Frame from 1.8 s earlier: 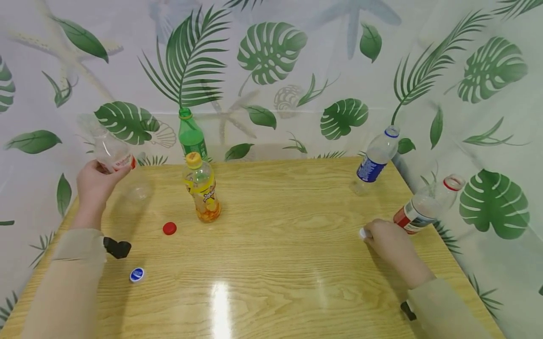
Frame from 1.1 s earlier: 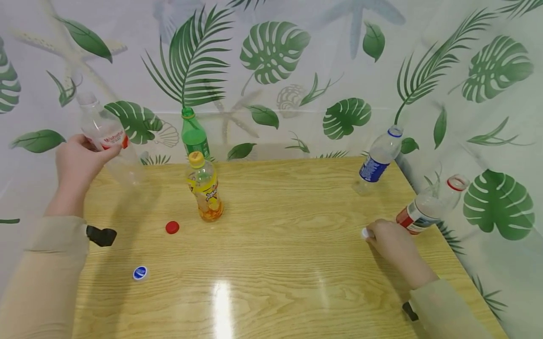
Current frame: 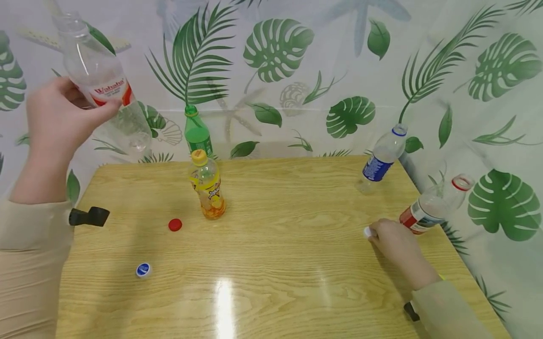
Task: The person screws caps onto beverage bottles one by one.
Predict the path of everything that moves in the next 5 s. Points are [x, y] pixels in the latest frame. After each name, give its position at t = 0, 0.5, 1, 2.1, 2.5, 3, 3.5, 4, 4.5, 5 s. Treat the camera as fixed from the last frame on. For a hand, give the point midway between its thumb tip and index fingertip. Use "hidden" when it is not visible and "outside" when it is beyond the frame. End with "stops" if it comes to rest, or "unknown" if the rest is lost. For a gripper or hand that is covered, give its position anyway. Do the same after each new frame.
clear Wahaha water bottle with red and white label: [107, 90] [136, 80] [177, 88] [240, 149] [250, 167] [261, 188] [264, 204] [264, 209] stops
left hand: [134, 101] [156, 92] [195, 97] [251, 152] [260, 171] [270, 188] [273, 200] [273, 204] [274, 205] [279, 202]

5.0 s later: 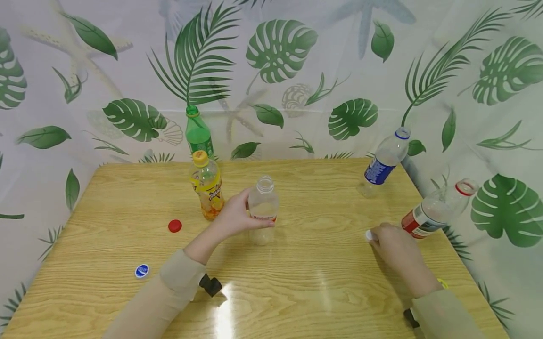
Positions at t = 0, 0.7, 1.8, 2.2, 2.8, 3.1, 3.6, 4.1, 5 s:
white bottle cap: [369, 235] [369, 235] [339, 190] [324, 170] [303, 159] [291, 157] [274, 163] [266, 174] [261, 181]
right hand: [371, 236] [372, 236] [346, 191] [334, 175] [315, 163] [306, 161] [289, 167] [282, 177] [280, 185]

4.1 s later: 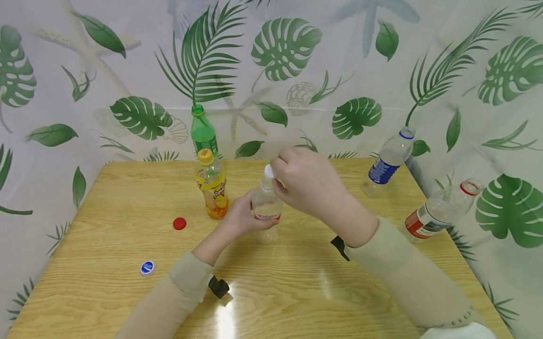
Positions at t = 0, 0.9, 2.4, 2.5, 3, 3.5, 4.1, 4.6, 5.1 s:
right hand: [286, 174] [283, 182] [277, 182] [277, 182] [276, 183] [283, 182] [277, 182] stops

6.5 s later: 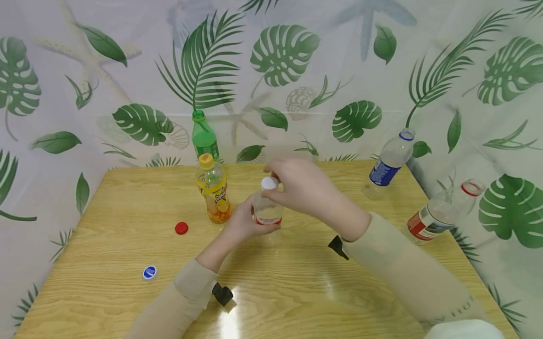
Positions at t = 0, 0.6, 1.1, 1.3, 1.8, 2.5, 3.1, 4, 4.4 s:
clear Wahaha water bottle with red and white label: [268, 215] [269, 215] [269, 215] [269, 214] [269, 215] [269, 215] [262, 207] [251, 189] [247, 190]
white bottle cap: [269, 183] [269, 183] [269, 184] [269, 183] [270, 184] [270, 183] [262, 175] [248, 156] [245, 159]
left hand: [284, 208] [282, 208] [282, 207] [282, 207] [283, 208] [273, 213] [267, 206] [258, 192] [254, 194]
right hand: [275, 185] [285, 198] [285, 211] [285, 214] [285, 212] [283, 213] [277, 204] [267, 188] [263, 189]

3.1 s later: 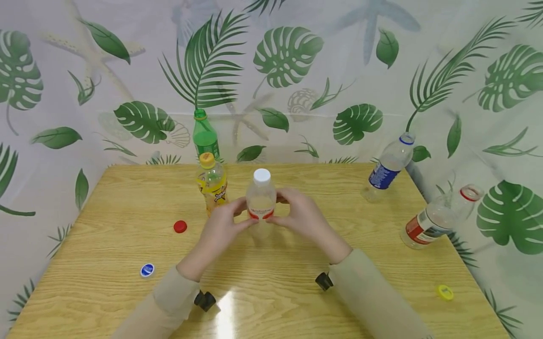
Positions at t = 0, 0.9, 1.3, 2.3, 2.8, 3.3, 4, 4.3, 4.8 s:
clear Wahaha water bottle with red and white label: [261, 207] [251, 190] [246, 190] stops
white bottle cap: [262, 175] [248, 156] [246, 159] stops
left hand: [266, 206] [258, 193] [254, 195] [252, 196] [251, 197] [252, 196] [251, 193] [251, 190] [248, 173]
right hand: [277, 205] [267, 188] [263, 189] [260, 188] [260, 188] [260, 188] [267, 186] [280, 186] [297, 180]

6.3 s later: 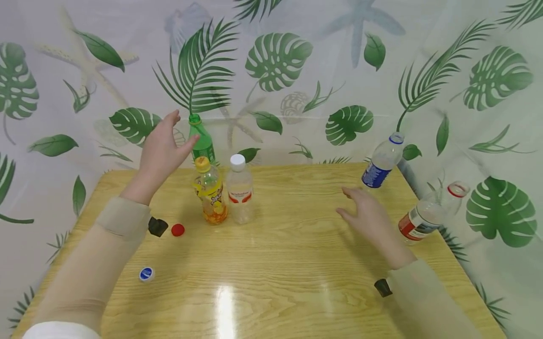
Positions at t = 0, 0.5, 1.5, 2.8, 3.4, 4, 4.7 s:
green soda bottle: [202, 147] [202, 147] [201, 147] [201, 146] [200, 144] [199, 135] [196, 120]
left hand: [204, 128] [204, 135] [211, 143] [218, 149] [217, 148] [217, 139] [214, 126]
right hand: [342, 196] [361, 207] [404, 246] [425, 275] stops

